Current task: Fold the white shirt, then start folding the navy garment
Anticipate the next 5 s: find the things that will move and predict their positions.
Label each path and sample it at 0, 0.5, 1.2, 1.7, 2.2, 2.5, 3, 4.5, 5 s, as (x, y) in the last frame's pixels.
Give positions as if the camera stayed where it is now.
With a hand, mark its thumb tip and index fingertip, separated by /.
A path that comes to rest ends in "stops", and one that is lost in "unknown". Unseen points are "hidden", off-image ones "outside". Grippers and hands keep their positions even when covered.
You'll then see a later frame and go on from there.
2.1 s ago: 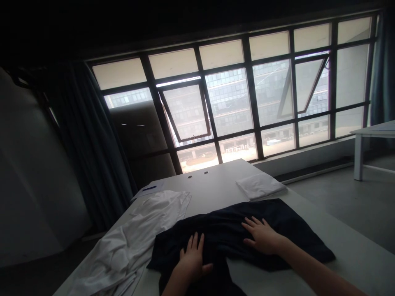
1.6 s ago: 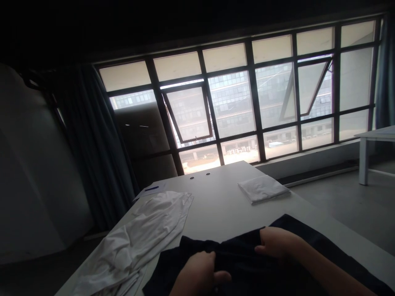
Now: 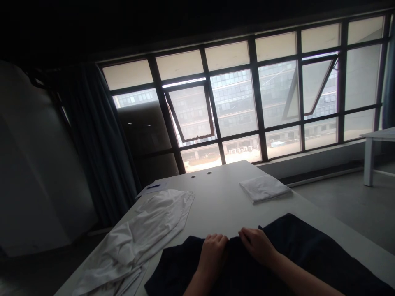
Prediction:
left hand: (227, 246)/(229, 247) (218, 244)/(227, 240) (227, 246)/(228, 248) (223, 238)/(225, 244) (219, 233)/(221, 238) (223, 237)/(224, 242) (223, 237)/(225, 237) (226, 249)/(232, 230) (215, 232)/(217, 224)
right hand: (239, 232)/(243, 242) (239, 234)/(239, 238) (242, 237)/(239, 239) (242, 240)/(237, 242) (240, 240)/(235, 239) (239, 243)/(235, 245) (241, 233)/(235, 231) (240, 241)/(237, 244) (241, 239)/(237, 242)

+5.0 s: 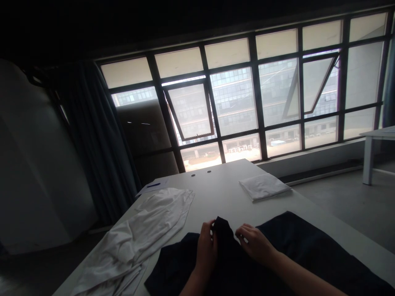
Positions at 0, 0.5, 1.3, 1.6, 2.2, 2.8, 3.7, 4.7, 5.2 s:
left hand: (214, 230)/(217, 222) (221, 236)/(226, 236) (220, 241)/(223, 239) (221, 244)/(225, 231) (223, 242)/(226, 231) (217, 234)/(219, 231) (211, 231)/(212, 232) (205, 225)/(205, 231) (196, 221)/(197, 222)
right hand: (240, 237)/(236, 240) (242, 246)/(235, 240) (242, 251)/(239, 252) (236, 257)/(237, 251) (242, 237)/(238, 237) (241, 233)/(239, 235) (245, 227)/(242, 228) stops

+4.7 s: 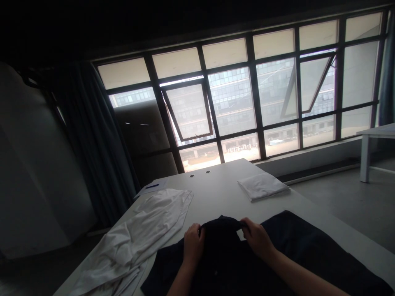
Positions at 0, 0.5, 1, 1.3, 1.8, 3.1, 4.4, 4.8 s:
left hand: (202, 226)/(203, 232) (193, 222)/(195, 223) (197, 227)/(199, 225) (203, 232)/(206, 222) (222, 248)/(221, 234) (215, 240)/(219, 240) (210, 235)/(214, 233) (214, 240)/(219, 236)
right hand: (243, 226)/(240, 227) (242, 227)/(239, 227) (242, 227)/(239, 227) (241, 230)/(237, 228) (240, 233)/(236, 232) (240, 234)/(236, 233) (239, 234)/(236, 233) (243, 237)/(238, 233)

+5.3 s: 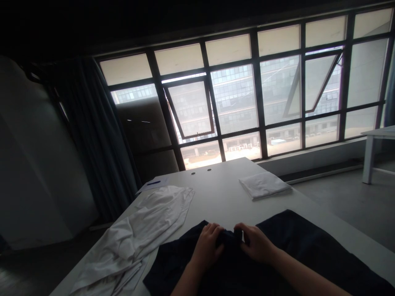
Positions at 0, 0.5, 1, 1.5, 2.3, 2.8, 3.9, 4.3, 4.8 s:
left hand: (219, 245)/(226, 232) (221, 244)/(228, 235) (221, 243)/(227, 236) (220, 241)/(227, 235) (220, 241)/(226, 235) (220, 238)/(225, 235) (219, 234)/(218, 241) (219, 234)/(218, 239) (217, 238)/(217, 243)
right hand: (245, 245)/(235, 232) (241, 245)/(235, 234) (239, 238)/(237, 236) stops

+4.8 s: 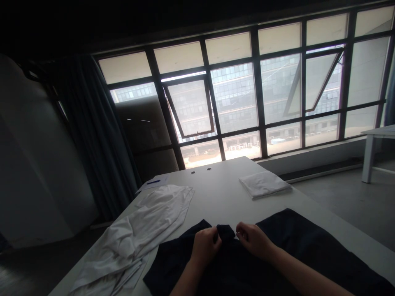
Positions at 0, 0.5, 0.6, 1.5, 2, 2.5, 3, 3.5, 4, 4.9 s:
navy garment: (247, 263) (247, 263) (247, 263) (247, 259) (247, 252) (250, 253) (253, 251) stops
left hand: (216, 237)/(217, 241) (213, 225)/(211, 232) (211, 223)/(210, 227) (213, 232)/(207, 221) (207, 230)/(206, 227) (223, 246)/(210, 227) (220, 240)/(213, 221) (239, 254)/(238, 235) (237, 253)/(236, 234) unknown
right hand: (239, 235)/(238, 235) (239, 235)/(238, 237) (239, 235)/(238, 237) (245, 224)/(250, 229) (270, 209)/(271, 211) (248, 234)/(249, 219) (249, 222)/(249, 210) (249, 222)/(249, 211) unknown

